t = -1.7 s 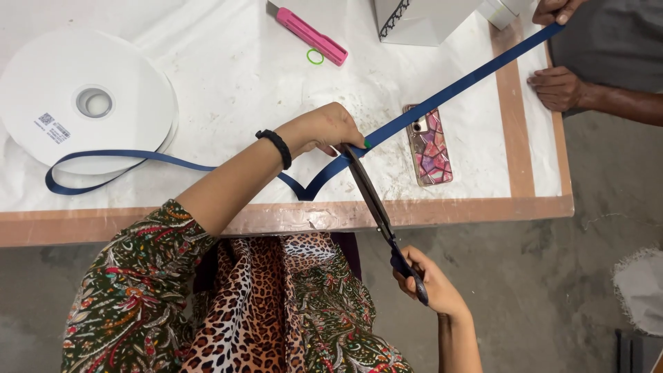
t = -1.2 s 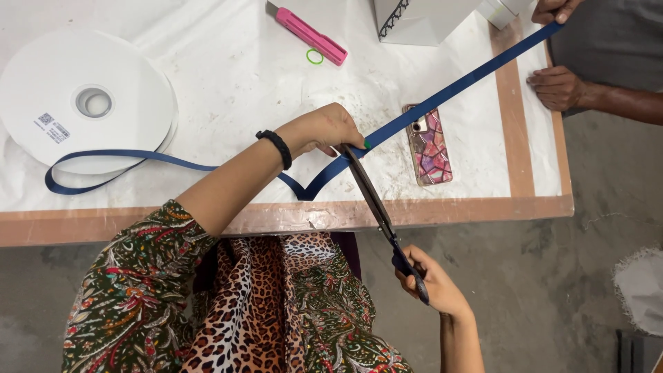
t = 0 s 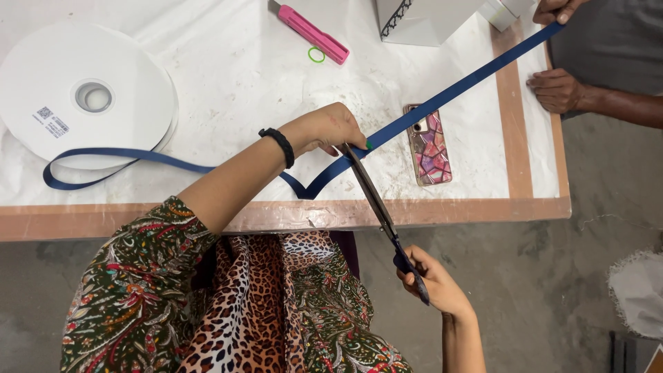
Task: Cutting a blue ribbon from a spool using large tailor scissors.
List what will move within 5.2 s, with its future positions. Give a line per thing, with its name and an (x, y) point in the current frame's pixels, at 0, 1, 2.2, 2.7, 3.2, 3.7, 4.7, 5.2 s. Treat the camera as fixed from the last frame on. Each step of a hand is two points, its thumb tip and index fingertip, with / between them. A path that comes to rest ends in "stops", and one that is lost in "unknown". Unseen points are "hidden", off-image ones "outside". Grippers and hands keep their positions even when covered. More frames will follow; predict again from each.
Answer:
large tailor scissors: (388, 228) (388, 231) (385, 232) (399, 266) (403, 252) (398, 248) (385, 249) (381, 252)
blue ribbon from the spool: (330, 172) (333, 174) (332, 174) (317, 158) (316, 171) (314, 175) (330, 137) (326, 134)
left hand: (367, 146)/(358, 148) (369, 148)/(359, 152) (369, 147)/(362, 150) (343, 135)/(344, 144) (334, 156)/(336, 157) (330, 160)/(334, 158) (334, 130)/(333, 133) (331, 128)/(329, 134)
right hand: (405, 275)/(402, 270) (415, 286)/(405, 273) (410, 290)/(406, 276) (417, 319)/(417, 305) (420, 300)/(413, 290) (421, 297)/(408, 286) (405, 297)/(399, 285) (401, 298)/(396, 288)

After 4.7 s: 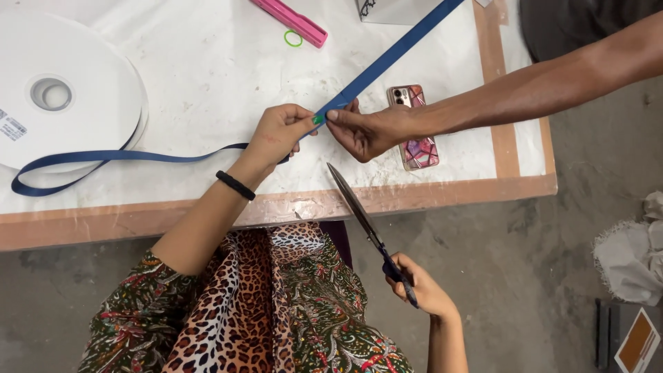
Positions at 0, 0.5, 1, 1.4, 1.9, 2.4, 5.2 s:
large tailor scissors: (375, 239) (371, 242) (370, 243) (370, 244) (368, 243) (368, 247) (363, 229)
blue ribbon from the spool: (313, 126) (309, 123) (314, 132) (317, 134) (312, 137) (313, 132) (309, 109)
left hand: (317, 119)/(316, 122) (314, 118)/(312, 124) (319, 126)/(319, 131) (323, 129)/(320, 134) (322, 115)/(321, 112) (346, 98)/(346, 109) (317, 103)/(320, 107)
right hand: (396, 287)/(389, 274) (391, 289)/(387, 277) (390, 290)/(387, 278) (391, 291)/(386, 279) (390, 290)/(385, 279) (388, 296)/(384, 283) outside

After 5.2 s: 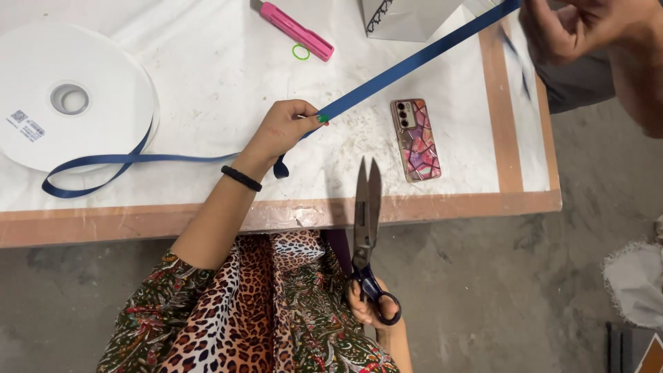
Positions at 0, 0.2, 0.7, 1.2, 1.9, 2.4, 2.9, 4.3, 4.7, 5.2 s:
large tailor scissors: (364, 247) (352, 257) (337, 267) (339, 265) (381, 237) (372, 211) (373, 187) (373, 174) (371, 175) (369, 181)
blue ribbon from the spool: (313, 126) (311, 124) (312, 120) (312, 125) (309, 137) (313, 143) (315, 150) (322, 156) stops
left hand: (321, 121)/(324, 125) (319, 120)/(320, 124) (320, 116)/(322, 119) (321, 119)/(321, 122) (317, 125)/(319, 130) (320, 135)/(323, 139) (320, 143)/(323, 147) (329, 149)/(332, 151) stops
right hand: outside outside (363, 85)/(372, 92) (348, 94)/(358, 92) (346, 111)/(356, 103) (347, 103)/(356, 115) (405, 237)/(387, 225) (407, 221)/(392, 216) (403, 223)/(387, 217) (400, 228)/(385, 220)

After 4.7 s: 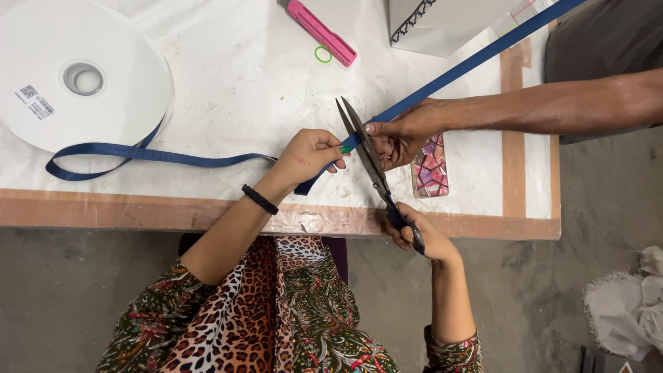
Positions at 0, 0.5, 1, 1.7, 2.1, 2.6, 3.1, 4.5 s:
large tailor scissors: (380, 182) (378, 188) (380, 189) (384, 197) (389, 199) (390, 200) (387, 197) (379, 183)
right hand: (409, 234)/(391, 226) (406, 239)/(388, 229) (408, 241)/(391, 231) (420, 253)/(387, 233) (420, 256)/(397, 239) (414, 254)/(403, 242) (424, 252)/(397, 238) (393, 221)/(395, 225)

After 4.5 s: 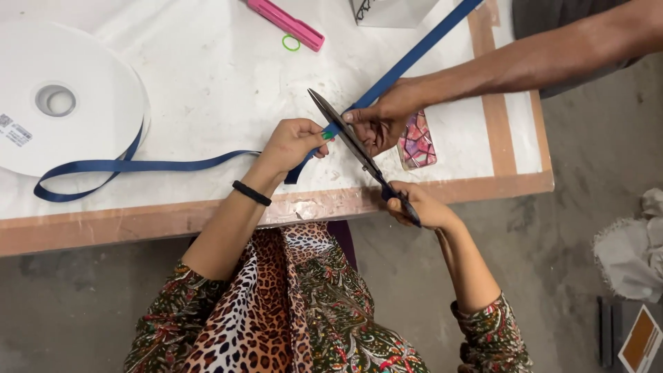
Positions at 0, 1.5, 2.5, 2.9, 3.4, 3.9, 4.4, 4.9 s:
large tailor scissors: (369, 166) (397, 198) (395, 193) (391, 191) (387, 185) (382, 177) (375, 172) (335, 138)
blue ribbon from the spool: (315, 149) (324, 160) (326, 160) (325, 161) (320, 160) (318, 156) (317, 155) (205, 153)
left hand: (324, 137)/(327, 139) (335, 149)/(337, 152) (335, 152)/(338, 156) (335, 152)/(337, 155) (332, 147)/(334, 151) (329, 144)/(333, 148) (327, 144)/(329, 148) (169, 95)/(179, 87)
right hand: (388, 202)/(392, 205) (412, 246)/(417, 245) (425, 239)/(417, 241) (421, 235)/(411, 238) (412, 226)/(406, 230) (406, 220)/(402, 222) (398, 213)/(392, 215) (371, 176)/(343, 184)

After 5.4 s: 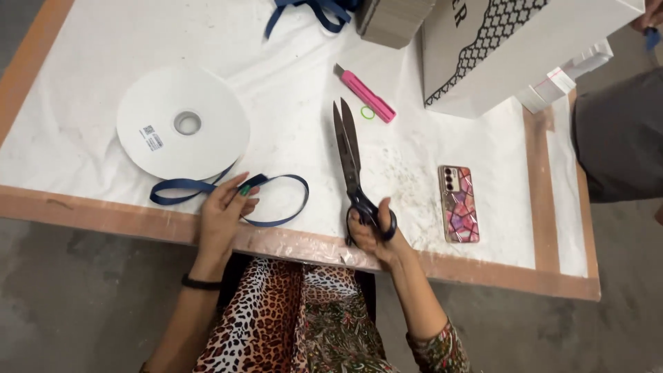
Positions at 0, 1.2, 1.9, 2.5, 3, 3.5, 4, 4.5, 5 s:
large tailor scissors: (353, 181) (388, 176) (391, 185) stops
blue ribbon from the spool: (265, 225) (273, 239) (256, 234) (233, 236) stops
left hand: (245, 192)/(246, 175) (281, 216)/(287, 194) (326, 258)/(335, 220) (296, 224)/(296, 222) stops
right hand: (388, 198)/(358, 220) (386, 213)/(399, 195) (406, 232)/(404, 224) (348, 236)/(346, 231) (333, 241)/(333, 238) stops

